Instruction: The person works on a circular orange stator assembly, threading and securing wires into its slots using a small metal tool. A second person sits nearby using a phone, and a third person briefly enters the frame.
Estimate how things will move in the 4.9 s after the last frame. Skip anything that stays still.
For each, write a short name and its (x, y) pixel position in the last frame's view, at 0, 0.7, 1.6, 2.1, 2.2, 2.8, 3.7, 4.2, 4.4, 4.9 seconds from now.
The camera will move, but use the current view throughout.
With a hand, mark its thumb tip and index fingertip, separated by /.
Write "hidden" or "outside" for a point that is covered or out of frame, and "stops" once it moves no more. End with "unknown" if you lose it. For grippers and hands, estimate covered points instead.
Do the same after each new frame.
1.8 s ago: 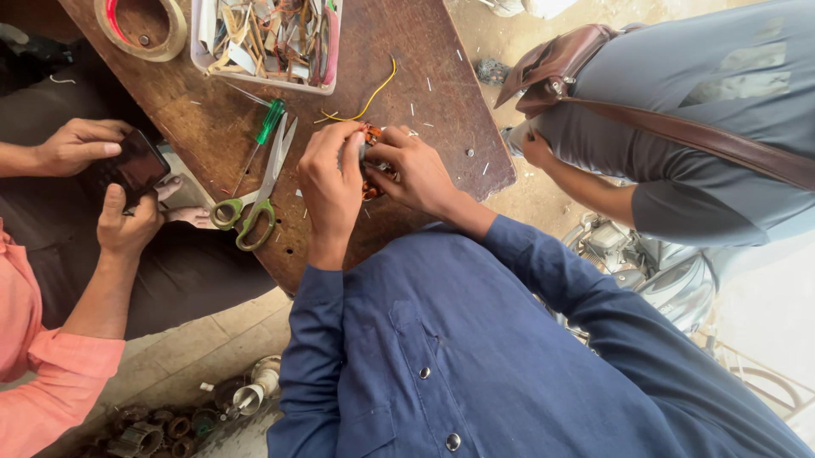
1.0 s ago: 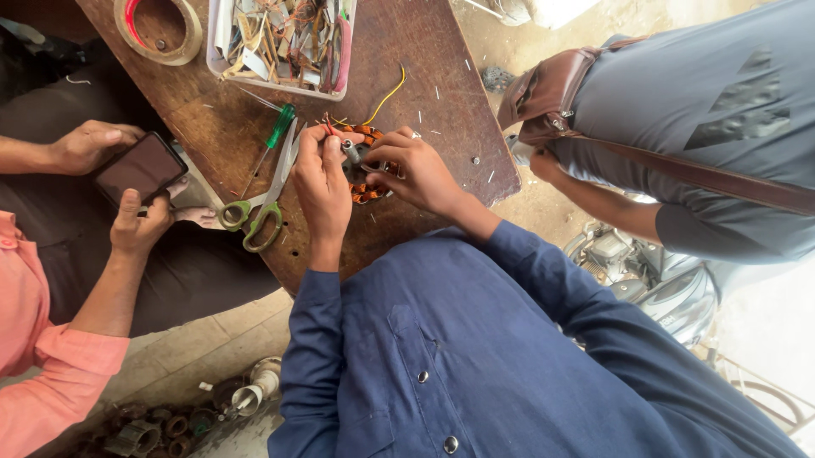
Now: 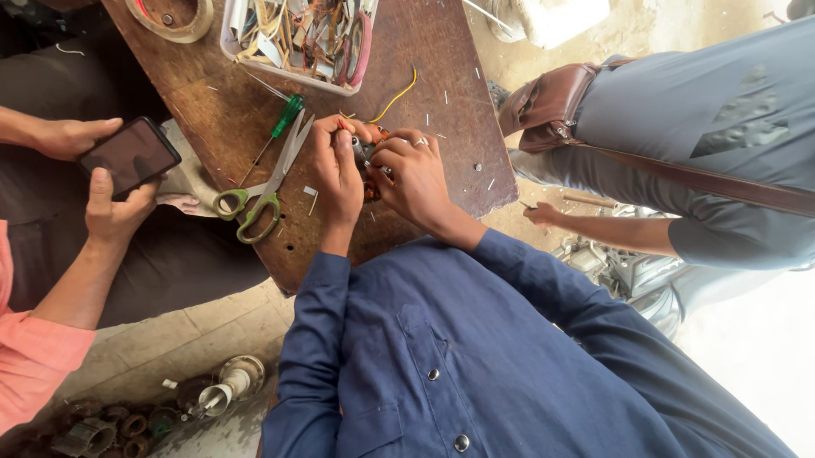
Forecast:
left hand: (344, 130)/(353, 129) (324, 122)/(333, 121) (337, 118)/(344, 111) (333, 124)/(339, 120) (332, 126)/(340, 123) (341, 124)/(354, 124) (346, 130)/(345, 123) (343, 141)/(341, 126) (345, 136)/(344, 123) (341, 138)/(338, 127)
right hand: (369, 172)/(372, 163) (376, 169)/(370, 130) (363, 165)/(367, 157) (363, 167)/(368, 159) (361, 166)/(366, 160) (364, 162)/(363, 115) (381, 166)/(363, 153) (364, 150)/(363, 147) (364, 153)/(363, 145) (360, 167)/(367, 153)

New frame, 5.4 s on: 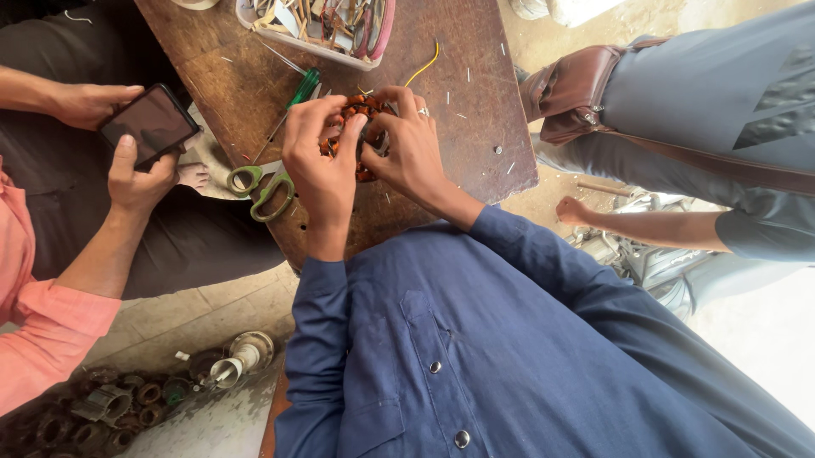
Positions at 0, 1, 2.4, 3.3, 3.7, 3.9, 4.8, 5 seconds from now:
left hand: (358, 115)/(344, 104) (353, 132)/(344, 101) (348, 109)/(348, 103) (329, 126)/(334, 132) (322, 126)/(327, 133) (323, 120)/(325, 130) (308, 82)/(325, 89) (309, 84)/(323, 81)
right hand: (368, 149)/(376, 144) (380, 136)/(374, 133) (385, 146)/(377, 140) (364, 151)/(364, 130) (367, 151)/(365, 130) (368, 151)/(362, 134) (367, 148)/(371, 139) (369, 141)/(367, 113)

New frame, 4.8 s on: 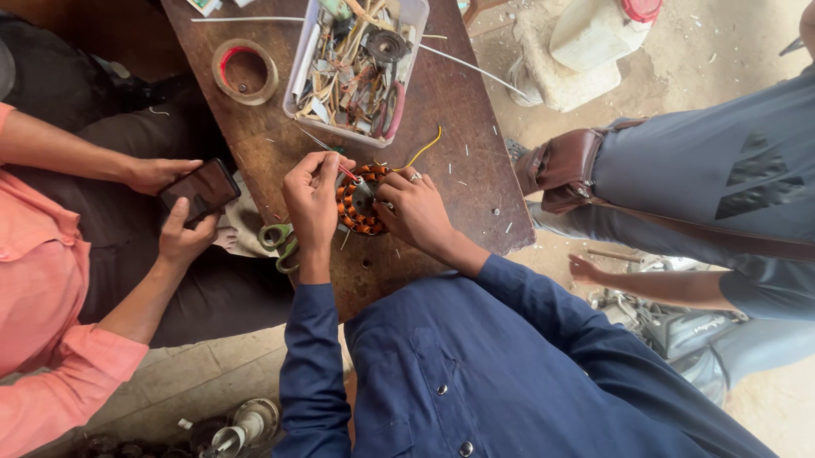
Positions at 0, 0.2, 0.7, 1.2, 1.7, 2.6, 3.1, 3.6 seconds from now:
round stator with orange copper windings and lead wires: (368, 200) (370, 200) (368, 201) (368, 201) (368, 201) (372, 202) (394, 216) (415, 204)
left hand: (331, 155)/(344, 160) (332, 156)/(343, 154) (333, 168)/(332, 155) (325, 176)/(330, 177) (344, 168)/(335, 168) (288, 214)/(290, 213) (286, 267)/(286, 266) (230, 375)/(227, 365)
right hand: (377, 208)/(381, 201) (379, 201)/(378, 179) (347, 176)/(347, 175) (348, 173)/(347, 173) (344, 176)/(348, 177) (363, 200)/(355, 173) (391, 230)/(379, 216) (433, 267)/(439, 259)

